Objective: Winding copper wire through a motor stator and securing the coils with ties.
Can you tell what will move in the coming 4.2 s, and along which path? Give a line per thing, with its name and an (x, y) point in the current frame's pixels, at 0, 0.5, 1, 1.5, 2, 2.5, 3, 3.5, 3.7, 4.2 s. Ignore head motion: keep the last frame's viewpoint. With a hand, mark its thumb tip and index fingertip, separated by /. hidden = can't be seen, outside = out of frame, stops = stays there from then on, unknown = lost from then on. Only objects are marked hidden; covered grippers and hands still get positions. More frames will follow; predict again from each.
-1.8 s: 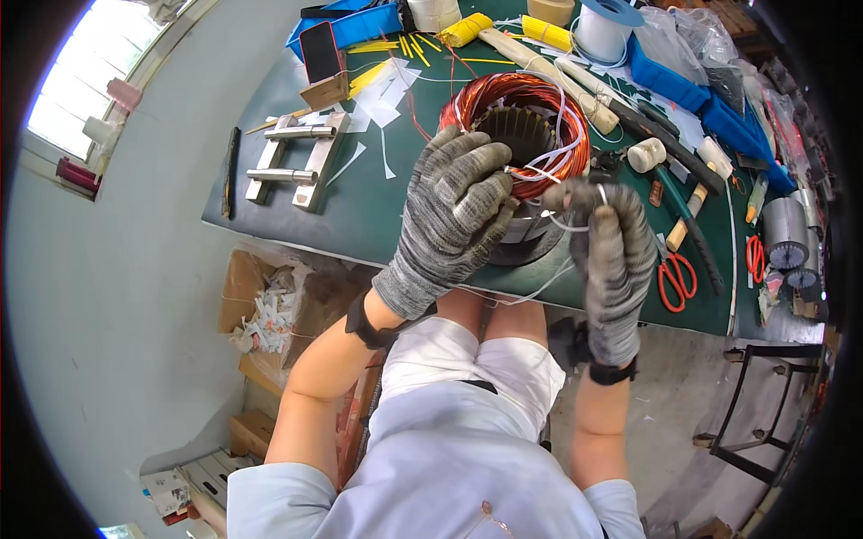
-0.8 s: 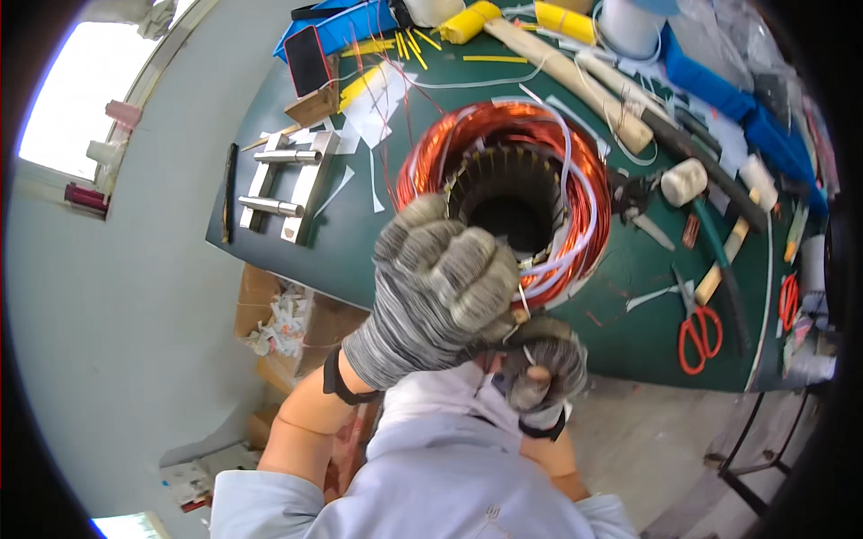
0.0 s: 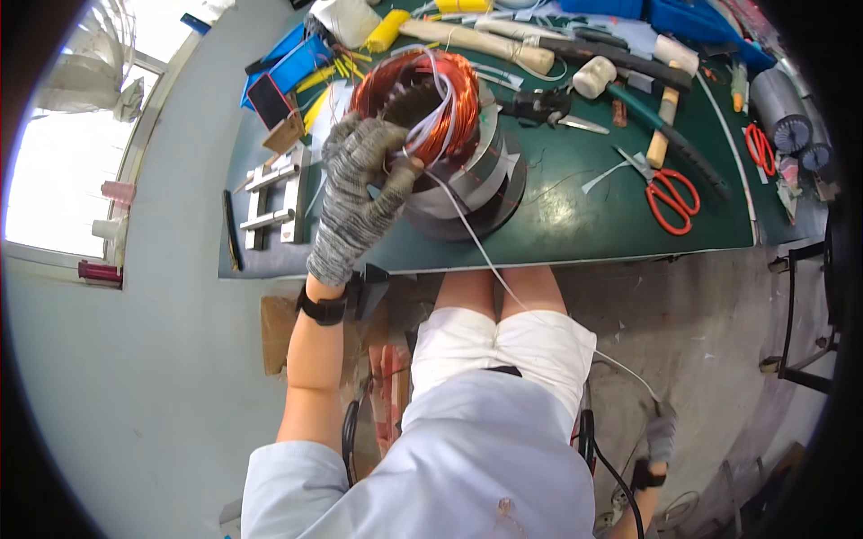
motor stator with copper windings: (431, 135) (432, 137) (430, 131) (389, 139) (410, 134) (391, 128) (364, 144) (374, 162) (399, 132) (409, 123)
white lacing cord: (510, 290) (444, 209) (475, 257) (426, 242) (527, 226) (576, 238) (471, 195) (441, 270) (452, 186) (444, 260)
left hand: (418, 166)/(410, 138) (400, 163)/(397, 139) (403, 164)/(409, 121) (429, 165)/(387, 58) (422, 164)/(421, 133) (428, 172)/(421, 137) (418, 165)/(419, 131) (506, 310)/(517, 281) (444, 157)/(424, 120) (453, 187)/(436, 160)
right hand: (650, 406)/(657, 401) (406, 268)/(396, 211) (516, 184)/(508, 158) (445, 89)/(417, 45) (566, 172)/(559, 128) (724, 315)/(730, 296) (490, 135)/(490, 132) (457, 172)/(446, 172) (469, 183)/(449, 183) (492, 244)/(495, 229)

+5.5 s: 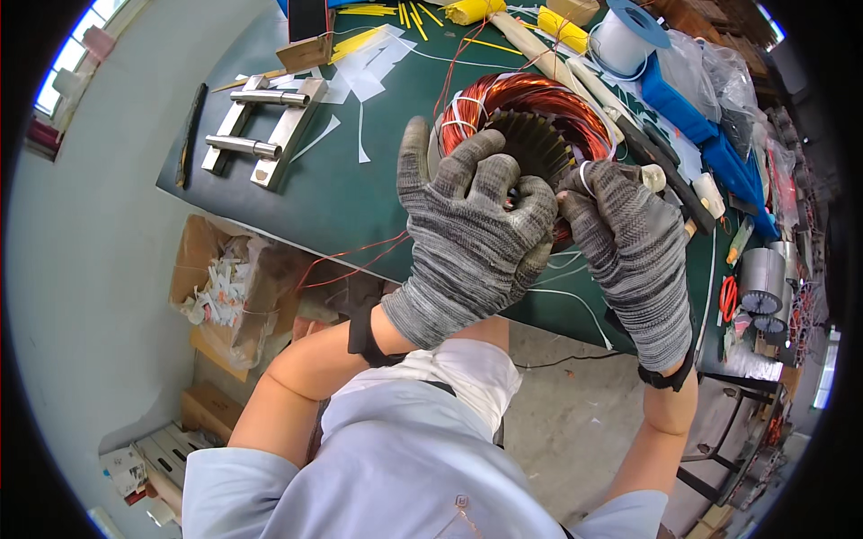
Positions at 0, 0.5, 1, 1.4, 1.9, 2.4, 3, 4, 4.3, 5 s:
motor stator with copper windings: (523, 151) (529, 166) (524, 160) (533, 164) (531, 161) (542, 179) (532, 164) (426, 150) (507, 147) (518, 156)
white lacing cord: (566, 276) (512, 277) (565, 268) (583, 260) (525, 290) (478, 284) (505, 294) (657, 344) (620, 279) (615, 171)
left hand: (529, 227)/(530, 192) (516, 221)/(522, 186) (499, 237)/(515, 229) (524, 227)/(536, 172) (509, 231)/(526, 187) (499, 215)/(510, 170) (500, 221)/(546, 141) (467, 225)/(453, 188) (539, 237)/(539, 232) (520, 262)/(529, 237)
right hand: (571, 202)/(575, 183) (585, 280)/(537, 273) (569, 278)/(528, 265) (594, 276)/(548, 291) (533, 315)/(528, 290) (525, 431)/(524, 418) (604, 238)/(623, 198) (659, 501)/(667, 488) (637, 317)/(650, 309) (665, 126)/(664, 112)

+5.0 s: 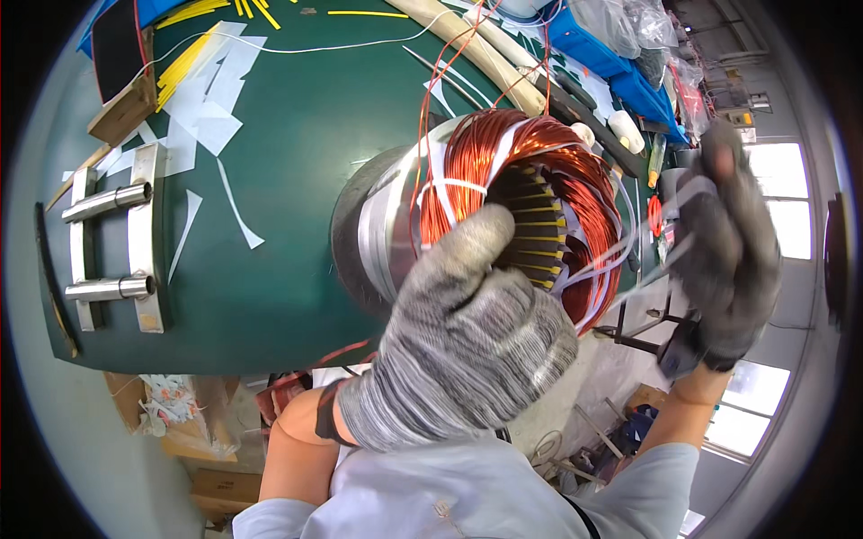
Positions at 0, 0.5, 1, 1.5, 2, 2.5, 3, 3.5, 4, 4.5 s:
motor stator with copper windings: (496, 218) (536, 236) (494, 219) (505, 235) (520, 240) (520, 257) (494, 226) (504, 238) (515, 252) (516, 246)
white lacing cord: (634, 249) (548, 366) (524, 418) (518, 343) (486, 326) (445, 317) (383, 327) (464, 344) (457, 345) (492, 347)
left hand: (515, 331)/(528, 315) (502, 335)/(517, 284) (481, 298)/(501, 255) (523, 317)/(495, 258) (499, 289)/(514, 259) (505, 279)/(514, 251) (418, 264)/(452, 235) (444, 274)/(477, 250) (485, 288)/(490, 244) (495, 276)/(529, 205)
right hand: (707, 223)/(691, 176) (591, 397)/(573, 336) (584, 349)/(564, 355) (541, 351)/(522, 349) (517, 364)/(497, 340) (495, 354)/(500, 321) (417, 384)/(406, 363) (561, 165)/(582, 122) (399, 413)/(372, 414) (538, 303)/(561, 295)

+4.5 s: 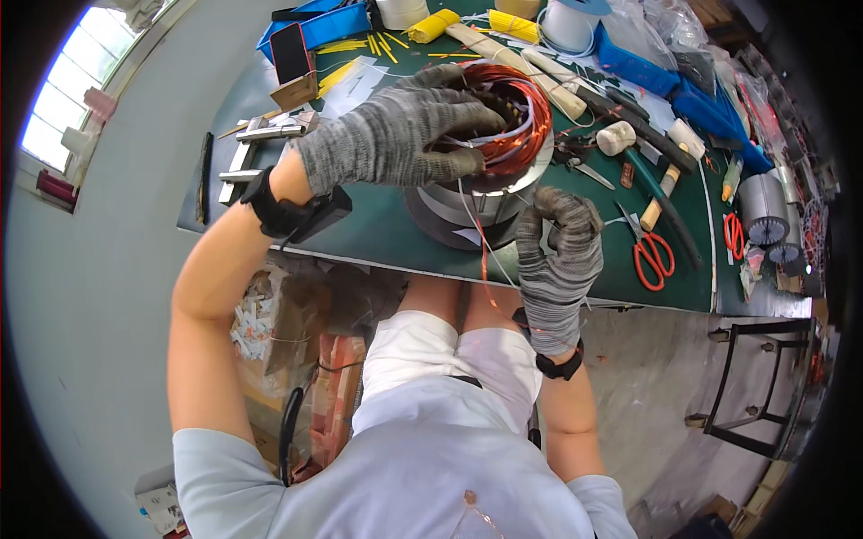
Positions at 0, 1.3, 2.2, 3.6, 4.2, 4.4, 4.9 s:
white lacing cord: (485, 243) (552, 263) (515, 245) (559, 177) (475, 199) (509, 197) (529, 194)
left hand: (469, 157)/(492, 117) (489, 168)/(495, 129) (478, 168)/(483, 141) (516, 230)/(515, 214) (479, 280)/(486, 258) (465, 157)/(468, 149) (480, 160)/(476, 150)
right hand: (534, 218)/(542, 198) (634, 230)/(623, 198) (599, 192)/(566, 181) (595, 198)/(595, 218) (515, 211)/(505, 224) (514, 217)/(496, 206) (503, 211)/(510, 181)

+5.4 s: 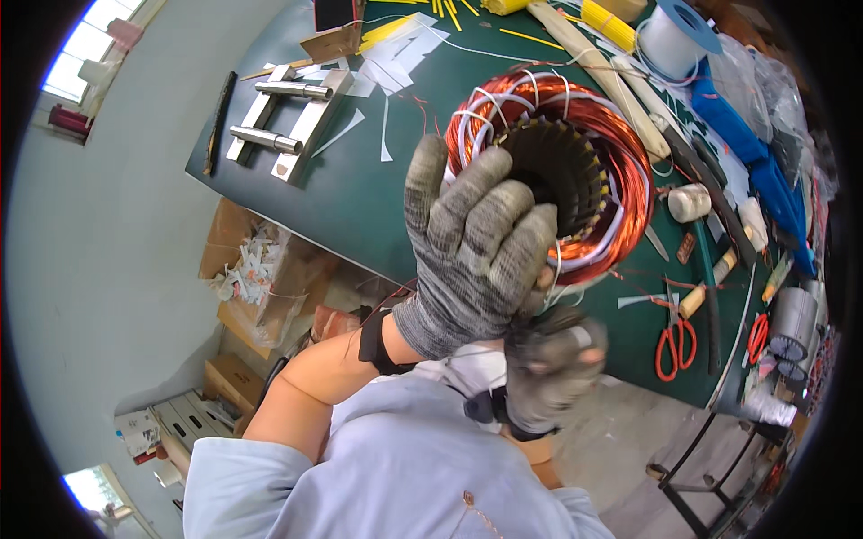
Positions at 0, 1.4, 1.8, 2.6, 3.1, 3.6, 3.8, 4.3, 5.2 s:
motor stator with copper windings: (549, 182) (551, 174) (544, 211) (553, 178) (563, 173) (566, 167) (555, 161) (555, 174) (546, 190)
white lacing cord: (557, 276) (494, 308) (487, 384) (618, 309) (557, 325) (551, 358) (495, 353) (520, 337) (451, 280)
left hand: (550, 253)/(538, 214) (517, 231)/(565, 170) (550, 263)/(586, 88) (537, 256)/(565, 198) (556, 259)/(578, 207) (540, 236)/(562, 188) (534, 238)/(550, 193) (553, 237)/(558, 204) (465, 197)/(484, 166)
right hand: (585, 360)/(523, 347) (565, 264)/(574, 250) (625, 230)/(650, 165) (616, 480)/(620, 467) (658, 313)/(649, 284) (604, 311)/(578, 270) (630, 311)/(605, 296) (617, 368)/(581, 305) (476, 389)/(477, 368)

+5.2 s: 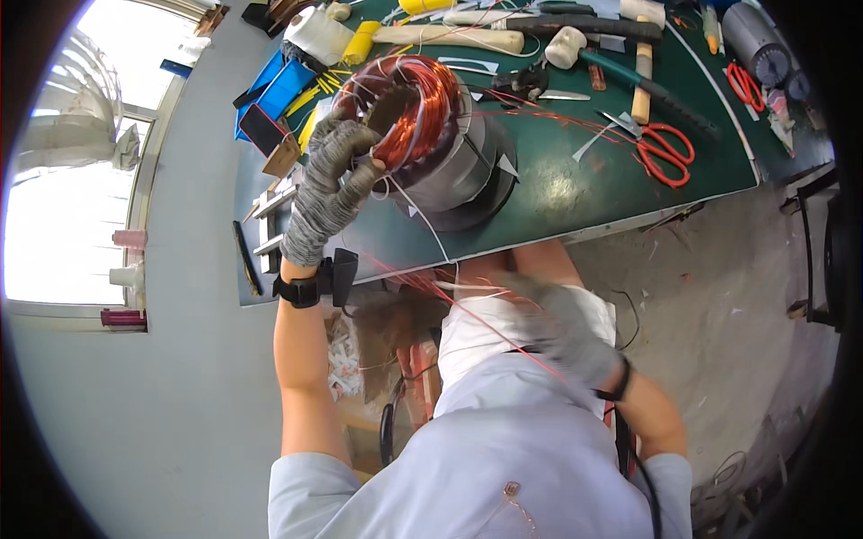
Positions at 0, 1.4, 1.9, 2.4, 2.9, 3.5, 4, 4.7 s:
motor stator with copper windings: (421, 132) (401, 123) (402, 127) (417, 131) (415, 116) (406, 124) (393, 126) (402, 133)
white lacing cord: (438, 243) (456, 204) (446, 209) (473, 245) (436, 224) (486, 214) (601, 194) (461, 221)
left hand: (371, 173)/(367, 150) (420, 158)/(404, 139) (417, 160)/(400, 142) (369, 174)/(367, 144) (404, 175)/(418, 119) (414, 157)/(406, 115) (404, 158)/(402, 123) (386, 154)/(372, 119)
right hand: (523, 315)/(510, 296) (458, 144)/(469, 122) (445, 154)/(466, 147) (486, 97)/(460, 62) (441, 162)/(424, 117) (514, 122)/(506, 94) (692, 296)/(691, 271) (474, 111)/(459, 120)

